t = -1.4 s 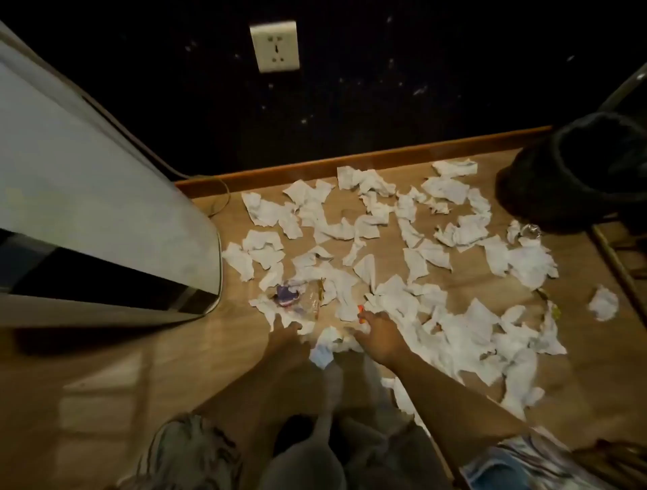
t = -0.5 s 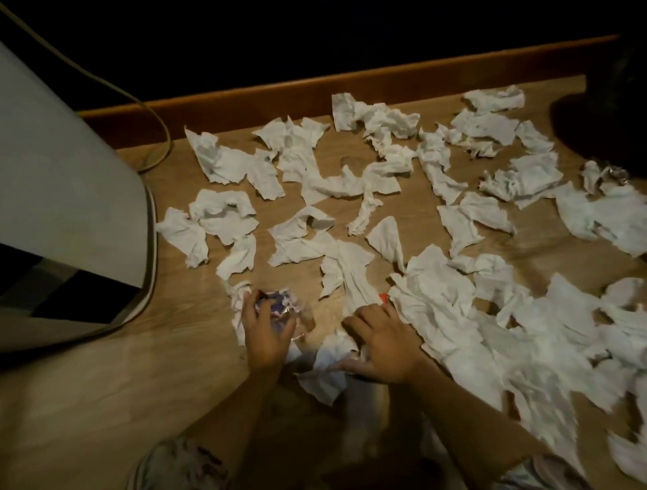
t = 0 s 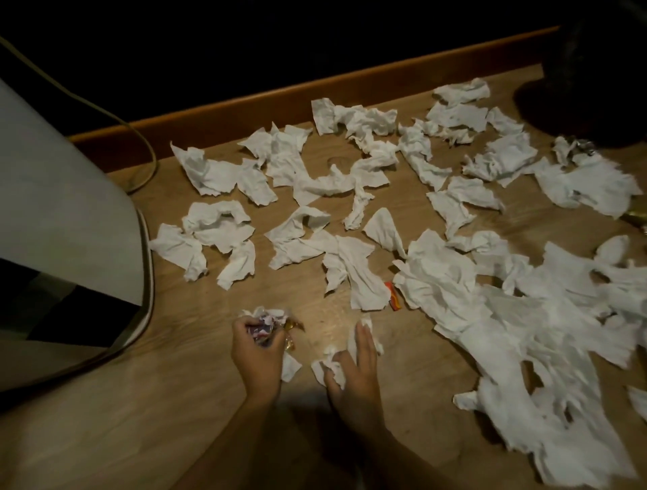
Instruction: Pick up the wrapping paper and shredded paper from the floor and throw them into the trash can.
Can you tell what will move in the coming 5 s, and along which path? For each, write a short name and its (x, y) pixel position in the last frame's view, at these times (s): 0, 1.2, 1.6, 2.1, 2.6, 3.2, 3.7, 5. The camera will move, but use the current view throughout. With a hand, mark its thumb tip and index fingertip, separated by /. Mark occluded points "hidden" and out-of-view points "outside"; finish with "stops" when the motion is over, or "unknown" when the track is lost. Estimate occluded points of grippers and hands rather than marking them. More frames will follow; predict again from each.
purple wrapper with paper scraps: (266, 327) (298, 332) (287, 348) (282, 341) (261, 303) (287, 276) (262, 309) (457, 52)
bunch of white paper scraps: (339, 366) (366, 319) (392, 333) (372, 365) (377, 327) (328, 276) (358, 321) outside
left hand: (282, 331)/(263, 318) (305, 343)/(295, 322) (289, 353)/(295, 333) (313, 337)/(290, 340) (276, 290)/(261, 287) (302, 279)/(296, 265) (271, 312)/(270, 292) outside/(469, 8)
right hand: (323, 371)/(330, 361) (355, 338)/(362, 331) (399, 345)/(390, 320) (372, 372)/(370, 350) (385, 316)/(374, 320) (315, 284)/(331, 275) (359, 324)/(360, 320) outside/(641, 24)

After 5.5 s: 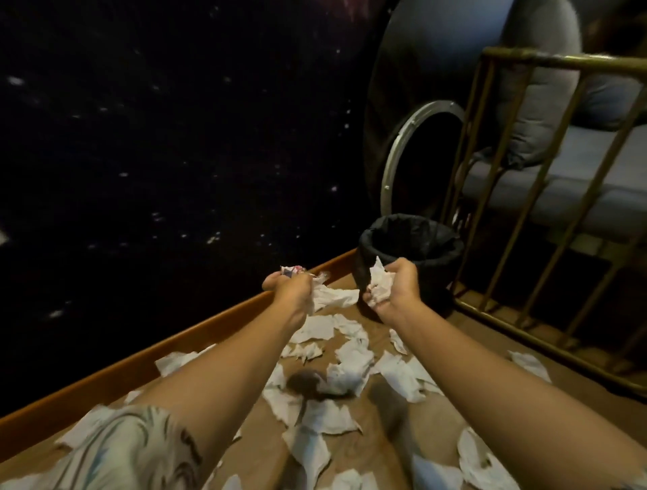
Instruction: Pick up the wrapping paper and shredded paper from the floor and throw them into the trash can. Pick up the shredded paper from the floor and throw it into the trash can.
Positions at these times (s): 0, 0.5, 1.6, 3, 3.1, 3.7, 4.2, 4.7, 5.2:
purple wrapper with paper scraps: (294, 273) (376, 225) hidden hidden hidden hidden hidden hidden hidden
bunch of white paper scraps: (379, 282) (411, 241) hidden hidden hidden hidden hidden hidden hidden
bunch of white paper scraps: outside outside outside outside outside outside outside (424, 486) (395, 329)
bunch of white paper scraps: outside outside outside outside outside outside outside outside (480, 387)
left hand: (302, 277)/(284, 274) (377, 228)/(359, 229) (441, 341)/(445, 334) outside outside outside outside (442, 475)/(425, 461) (411, 330)/(405, 320)
right hand: (382, 270)/(375, 272) (412, 241)/(410, 236) (462, 318)/(455, 315) outside outside outside outside outside (444, 363)/(450, 377)

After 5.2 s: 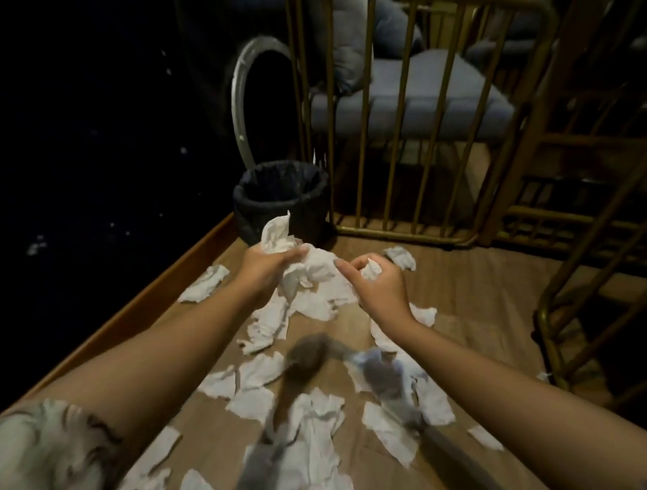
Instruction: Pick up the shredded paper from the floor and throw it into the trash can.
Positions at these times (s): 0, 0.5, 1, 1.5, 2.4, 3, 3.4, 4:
bunch of white paper scraps: (293, 253) (218, 218) (247, 209) (252, 177) (277, 196) hidden hidden hidden
bunch of white paper scraps: (370, 270) (246, 221) (265, 192) (287, 173) hidden hidden hidden hidden
bunch of white paper scraps: (298, 439) hidden hidden hidden hidden (285, 427) (271, 476) (273, 462)
bunch of white paper scraps: (318, 470) hidden hidden hidden hidden (312, 407) (309, 462) (313, 444)
left hand: (307, 250)/(299, 245) (203, 191)/(224, 198) (250, 188)/(248, 189) (245, 183)/(240, 180) (300, 252)/(298, 244) (299, 419)/(306, 411) outside/(279, 479) (275, 481)/(276, 467)
right hand: (340, 262)/(348, 271) (277, 223)/(271, 217) (284, 195)/(277, 190) (298, 189)/(300, 181) (336, 246)/(334, 237) (310, 401)/(304, 385) outside (336, 471)/(328, 465)

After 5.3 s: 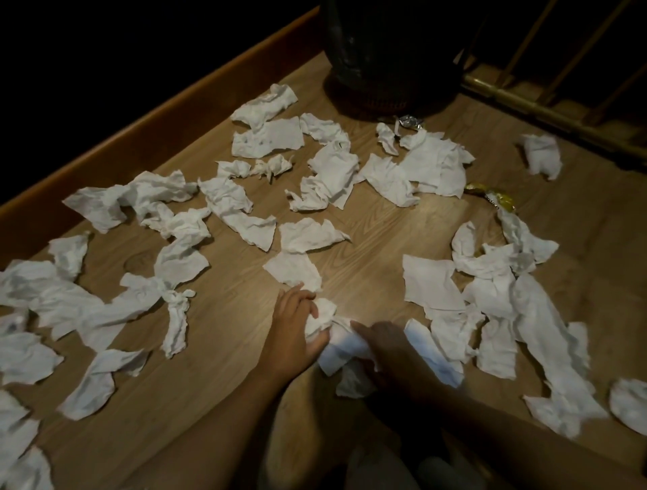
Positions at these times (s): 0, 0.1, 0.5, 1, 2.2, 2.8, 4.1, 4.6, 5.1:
bunch of white paper scraps: (318, 316) (305, 314) (287, 294) (338, 200) outside outside hidden hidden hidden
bunch of white paper scraps: hidden hidden (385, 313) (438, 219) outside outside hidden hidden hidden
bunch of white paper scraps: (17, 445) (17, 445) (17, 445) (17, 445) (17, 445) (17, 445) (17, 445) (44, 430) (91, 393)
bunch of white paper scraps: (99, 381) (99, 381) (99, 381) (99, 381) (99, 381) (99, 381) (99, 381) (73, 400) (109, 348)
left hand: (330, 327)/(318, 318) (314, 323)/(305, 310) (307, 297)/(296, 289) (364, 211)/(349, 186) outside outside outside (35, 448)/outside (17, 408)/(16, 420)

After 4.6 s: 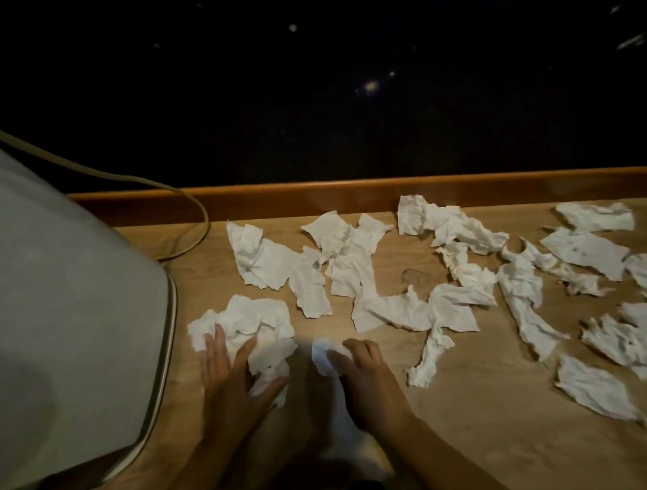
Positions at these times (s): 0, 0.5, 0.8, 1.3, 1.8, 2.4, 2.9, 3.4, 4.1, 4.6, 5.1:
bunch of white paper scraps: (253, 333) (299, 332) (313, 324) (307, 313) (318, 312) (269, 258) (298, 285) (375, 241) outside outside outside
bunch of white paper scraps: (330, 357) (389, 346) (411, 351) (389, 345) (347, 282) (368, 303) (356, 319) (457, 280) outside outside outside
left hand: (287, 369)/(250, 338) (301, 333)/(285, 335) (320, 325)/(308, 300) (316, 314)/(302, 311) (334, 317)/(324, 297) (287, 263)/(277, 250) (308, 288)/(297, 262) (386, 236)/(384, 226) outside outside outside
right hand: (336, 377)/(327, 345) (367, 335)/(383, 352) (392, 341)/(399, 355) (390, 333)/(401, 347) (355, 295)/(347, 253) (375, 318)/(373, 296) (352, 336)/(352, 313) (452, 275)/(448, 266) outside outside outside

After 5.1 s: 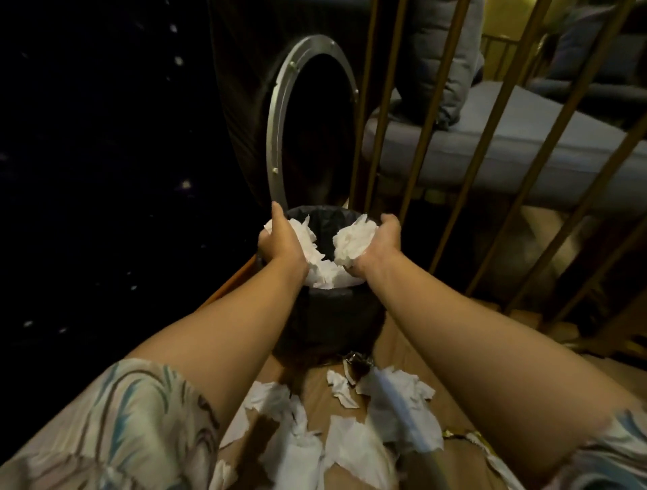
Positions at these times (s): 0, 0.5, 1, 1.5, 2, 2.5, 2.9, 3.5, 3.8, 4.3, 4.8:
bunch of white paper scraps: (301, 240) (321, 254) stops
bunch of white paper scraps: (354, 240) (353, 261) stops
left hand: (279, 197)/(284, 216) (299, 239)/(292, 216) (466, 406)/(469, 385) outside outside outside outside outside outside outside outside
right hand: (373, 215)/(352, 226) (370, 233)/(364, 231) (548, 417)/(536, 399) outside outside outside outside outside outside outside outside

